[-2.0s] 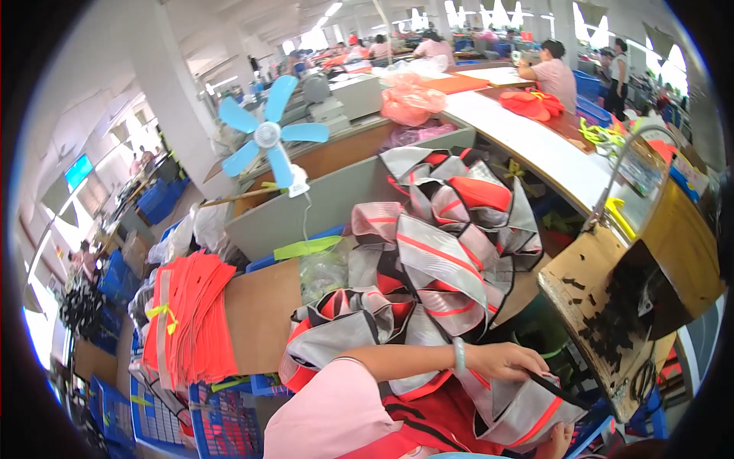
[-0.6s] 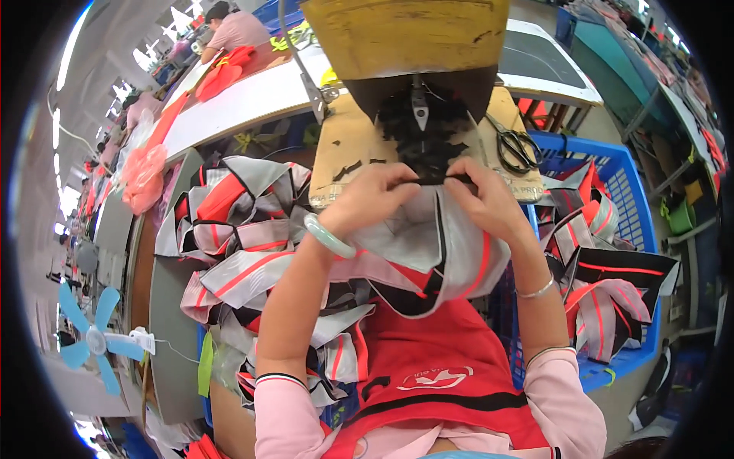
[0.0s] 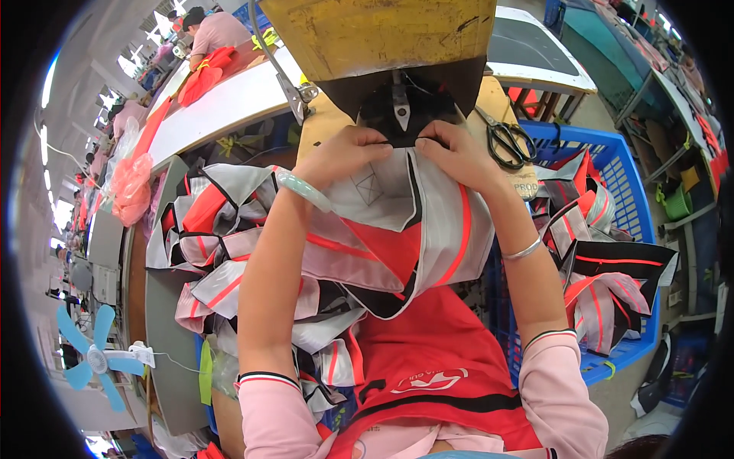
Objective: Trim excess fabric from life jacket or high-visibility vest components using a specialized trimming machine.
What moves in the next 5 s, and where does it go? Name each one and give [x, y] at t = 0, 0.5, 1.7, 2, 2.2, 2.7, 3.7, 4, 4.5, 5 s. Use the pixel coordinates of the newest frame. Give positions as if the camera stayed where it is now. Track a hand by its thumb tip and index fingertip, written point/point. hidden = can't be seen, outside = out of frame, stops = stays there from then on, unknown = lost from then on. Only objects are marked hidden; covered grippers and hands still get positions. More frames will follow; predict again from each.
grey vest piece with orange stripe and black trim: [399, 224] [399, 223] [417, 310] [412, 307] [396, 321] [414, 318] [432, 318] [409, 271] [404, 241] [401, 225]
left hand: [389, 152]/[385, 154] [386, 143]/[382, 145] [378, 278]/[376, 265] [368, 277]/[367, 268] [370, 269]/[366, 265] [415, 280]/[406, 268] [433, 267]/[427, 252] [406, 208]/[404, 195] [390, 171]/[386, 165] [388, 148]/[385, 147]
right hand: [420, 144]/[421, 145] [420, 137]/[419, 138] [444, 268]/[432, 254] [449, 261]/[444, 250] [455, 251]/[448, 224] [432, 273]/[433, 260] [463, 246]/[464, 236] [446, 201]/[450, 194] [429, 159]/[432, 155] [423, 141]/[424, 141]

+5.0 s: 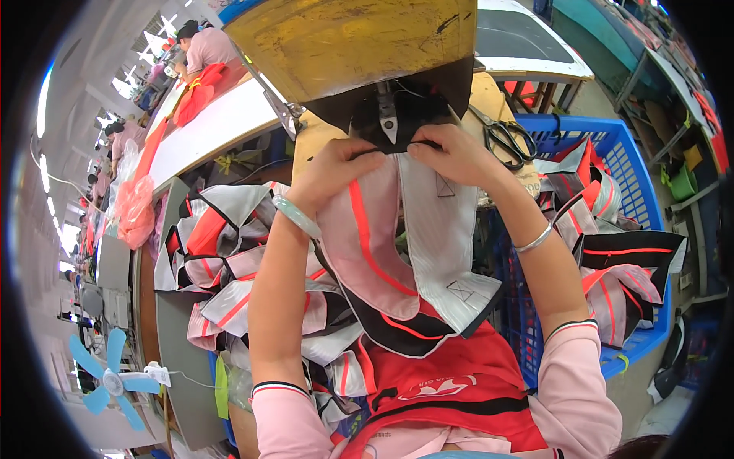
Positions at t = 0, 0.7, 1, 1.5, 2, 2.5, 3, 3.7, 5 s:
grey vest piece with orange stripe and black trim: [399, 239] [406, 286] [423, 303] [441, 265] [446, 244] [446, 236] [445, 236] [451, 229] [447, 285]
left hand: [379, 161]/[377, 159] [368, 203]/[374, 198] [432, 245]/[432, 226] [388, 196]/[388, 191] [384, 160]/[384, 162] [381, 151]/[380, 151] [381, 148]/[382, 147] [363, 137]/[362, 147] [417, 275]/[413, 265]
right hand: [415, 150]/[416, 149] [438, 236]/[436, 222] [427, 274]/[425, 261] [469, 217]/[458, 212] [468, 181]/[459, 178] [465, 169]/[456, 165] [466, 165]/[458, 161] [478, 160]/[469, 154] [483, 251]/[471, 237]

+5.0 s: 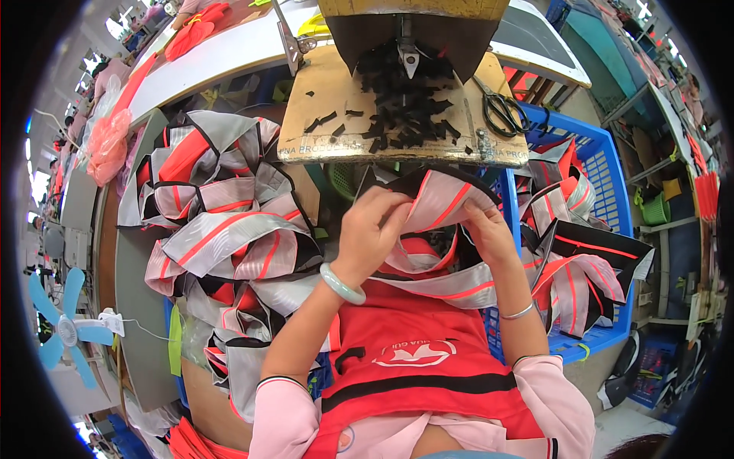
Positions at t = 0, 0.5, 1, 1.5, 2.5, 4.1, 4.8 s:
grey vest piece with orange stripe and black trim: [434, 229] [415, 236] [406, 238] [407, 236] [410, 235] [402, 253] [403, 252]
left hand: [409, 211]/[405, 201] [412, 239]/[413, 222] [370, 243]/[366, 222] [369, 242]/[368, 221] [384, 243]/[384, 227] [389, 284]/[391, 275] [378, 279]/[390, 281]
right hand: [470, 203]/[459, 190] [455, 240]/[447, 231] [418, 222]/[413, 219] [425, 209]/[423, 211] [445, 224]/[442, 224] [429, 271]/[425, 266] [427, 269]/[422, 266]

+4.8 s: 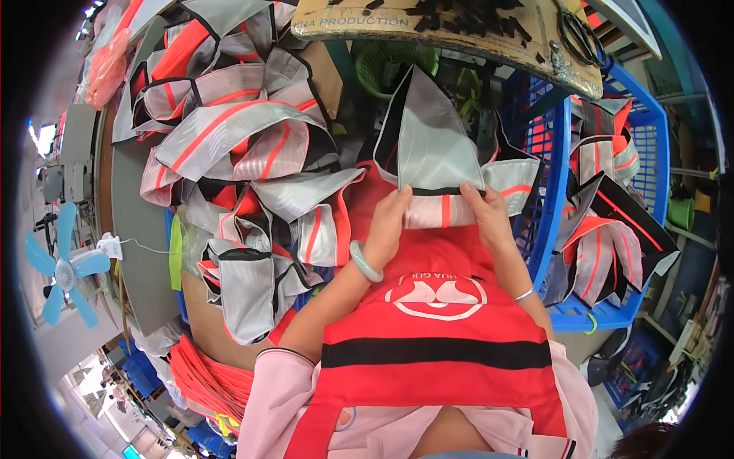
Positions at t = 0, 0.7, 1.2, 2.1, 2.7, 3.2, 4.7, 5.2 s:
grey vest piece with orange stripe and black trim: [438, 161] [495, 156] [508, 186] [452, 200] [464, 230] [455, 227] [447, 191] [443, 190]
left hand: [405, 188]/[418, 192] [498, 214]/[504, 193] [588, 328]/[599, 317] [523, 210]/[502, 197] [449, 221]/[449, 216] [426, 205]/[432, 205] [443, 166]/[443, 166] [453, 158]/[473, 178]
right hand: [464, 186]/[457, 181] [576, 191]/[559, 173] [591, 223]/[580, 234] [495, 347]/[500, 287] [461, 236]/[470, 210] [463, 219]/[467, 214] [521, 224]/[523, 217] [523, 209]/[528, 191]

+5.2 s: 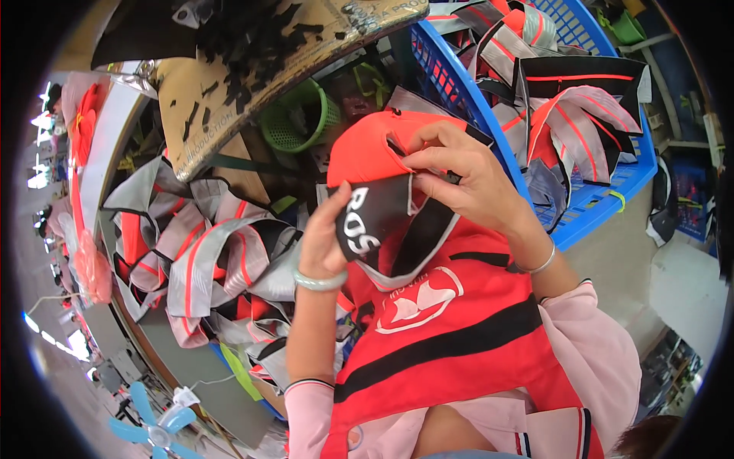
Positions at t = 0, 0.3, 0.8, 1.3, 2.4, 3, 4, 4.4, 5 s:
grey vest piece with orange stripe and black trim: [396, 189] [402, 191] [402, 183] [414, 194] [572, 128] [526, 119] [510, 125] [528, 133] [532, 155]
grey vest piece with orange stripe and black trim: [279, 281] [279, 281] [279, 281] [279, 281] [279, 281] [304, 286] [296, 293] [277, 333] [282, 300]
left hand: [341, 183]/[372, 182] [364, 190]/[392, 177] [362, 227]/[295, 188] [341, 208]/[330, 191] [346, 221]/[339, 204] [304, 268]/[281, 256] [287, 283]/[281, 273] [243, 341]/[235, 334] [274, 314]/[268, 299]
right hand: [421, 180]/[411, 162] [419, 167]/[406, 152] [355, 202]/[358, 193] [348, 195]/[346, 197] unknown

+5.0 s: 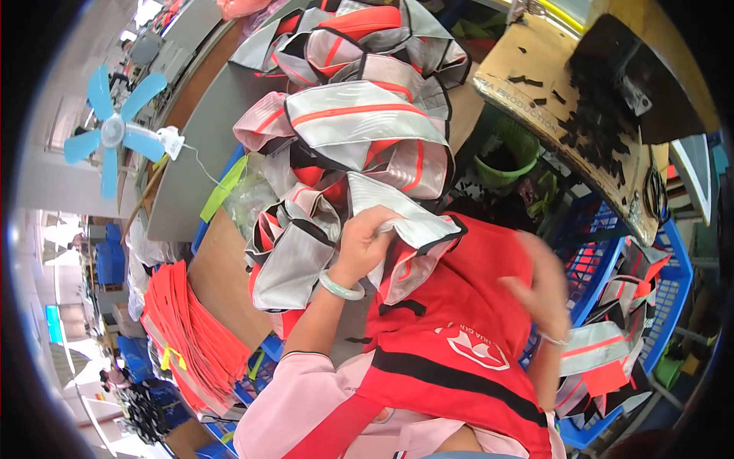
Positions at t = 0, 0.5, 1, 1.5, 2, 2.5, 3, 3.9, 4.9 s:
grey vest piece with orange stripe and black trim: [407, 235] [367, 261] [367, 261] [367, 261] [367, 261] [367, 261] [367, 261] hidden hidden
grey vest piece with orange stripe and black trim: [378, 132] [378, 132] [384, 137] [384, 125] [299, 124] [482, 202] [457, 206] [530, 250] [543, 158]
left hand: [382, 230]/[400, 221] [372, 209]/[383, 202] [404, 176]/[432, 166] [341, 124]/[371, 94] [152, 137]/[137, 78] [351, 154]/[340, 103] [461, 232]/[470, 225] [564, 230]/[570, 207] [587, 106]/[582, 106]
right hand: [515, 277]/[529, 245] [390, 293]/[378, 279] [384, 302]/[371, 287] [450, 245]/[462, 217] [419, 200]/[428, 171] [529, 146]/[503, 133] [499, 162]/[485, 142] [587, 224]/[586, 213] [621, 134]/[621, 134]

